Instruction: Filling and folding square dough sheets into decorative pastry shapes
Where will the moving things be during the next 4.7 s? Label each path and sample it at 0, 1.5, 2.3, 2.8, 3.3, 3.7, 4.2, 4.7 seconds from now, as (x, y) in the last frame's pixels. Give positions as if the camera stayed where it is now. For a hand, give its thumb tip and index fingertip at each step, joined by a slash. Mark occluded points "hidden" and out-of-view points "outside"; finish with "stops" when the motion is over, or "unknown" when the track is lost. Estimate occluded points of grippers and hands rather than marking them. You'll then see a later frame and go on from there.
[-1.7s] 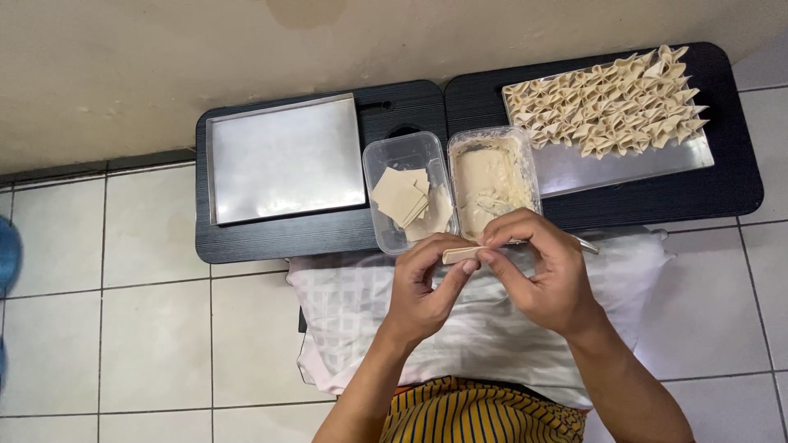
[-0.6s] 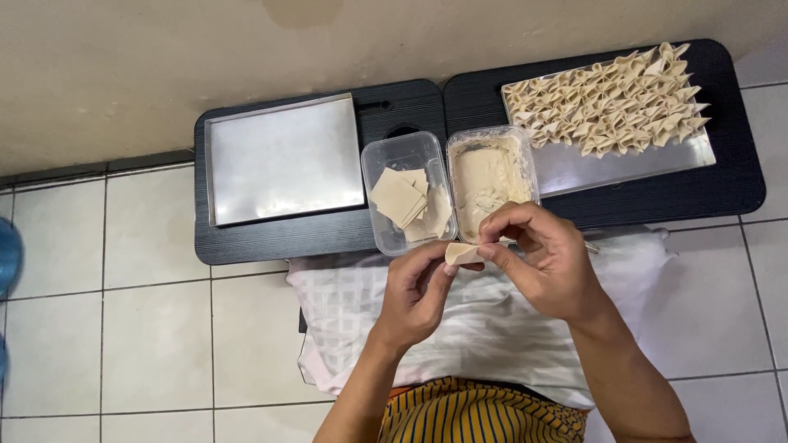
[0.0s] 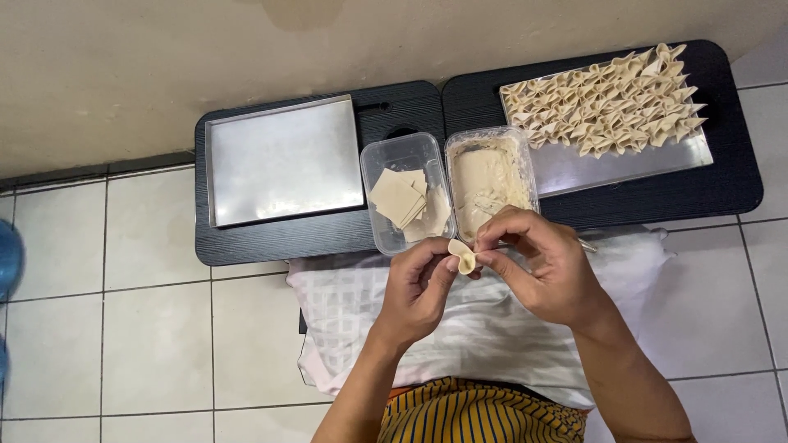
folded dough pastry: (463, 256) (465, 249) (461, 242) (456, 237) (458, 242) (452, 247) (447, 254) (449, 263)
left hand: (464, 257)/(475, 260) (471, 265)/(465, 261) (466, 259)/(461, 255) (443, 246)/(441, 241) (448, 248)/(444, 244) (447, 259)/(439, 254) (439, 262)/(435, 257) (441, 271)/(439, 263)
right hand: (476, 258)/(480, 243) (477, 249)/(481, 250) (472, 244)/(481, 240) (466, 250)/(478, 244) (465, 256)/(463, 254) (469, 259)/(466, 254) (465, 269)/(464, 263) (463, 276)/(463, 279)

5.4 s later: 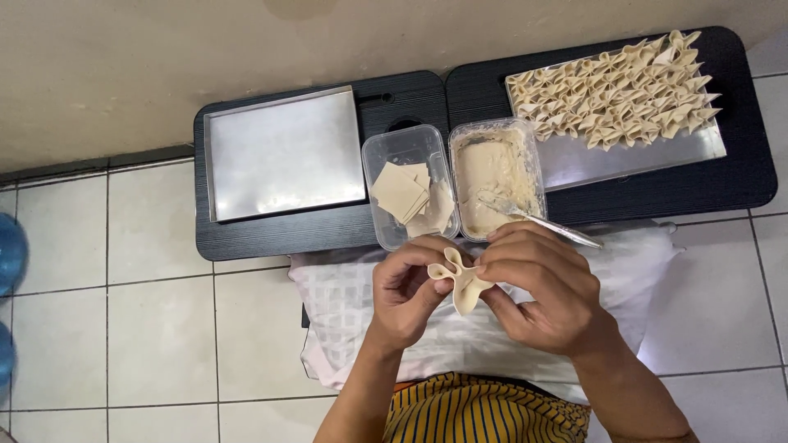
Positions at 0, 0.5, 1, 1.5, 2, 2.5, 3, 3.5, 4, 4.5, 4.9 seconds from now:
left hand: (453, 281)/(452, 274) (453, 287)/(454, 279) (451, 279)/(451, 271) (455, 288)/(449, 277) (453, 295)/(442, 279) (457, 290)/(451, 284) (458, 285)/(450, 275) (450, 292)/(447, 272) (459, 302)/(451, 286) (454, 302)/(448, 277) (461, 299)/(458, 283)
right hand: (468, 275)/(481, 275) (464, 279)/(475, 274) (465, 277)/(475, 275) (462, 281)/(477, 282) (463, 290)/(487, 297) (471, 287)/(495, 286) (473, 280)/(493, 269) (465, 294)/(495, 260) (466, 293)/(493, 271) (465, 291)/(496, 273) (471, 290)/(500, 274)

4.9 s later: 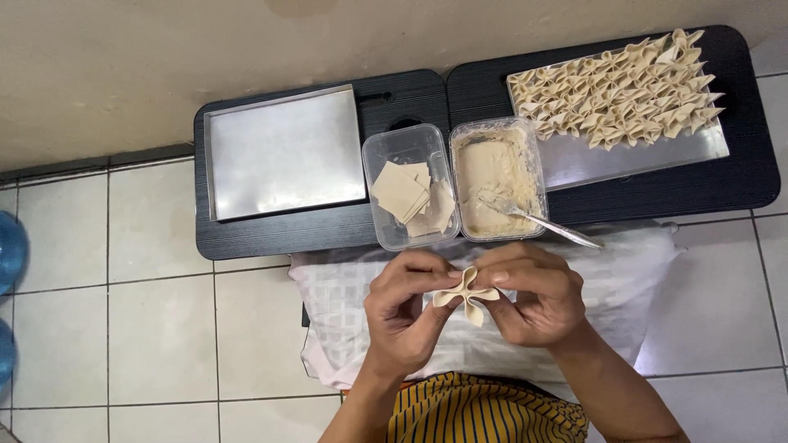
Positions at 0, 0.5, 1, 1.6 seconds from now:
folded dough pastry: (465, 294) (468, 293) (500, 268) (579, 182)
left hand: (462, 300)/(459, 284) (463, 301)/(460, 288) (488, 270)/(491, 260) (469, 254)/(478, 240)
right hand: (472, 291)/(501, 275) (472, 289)/(504, 282) (526, 258)/(514, 233) (603, 183)/(602, 169)

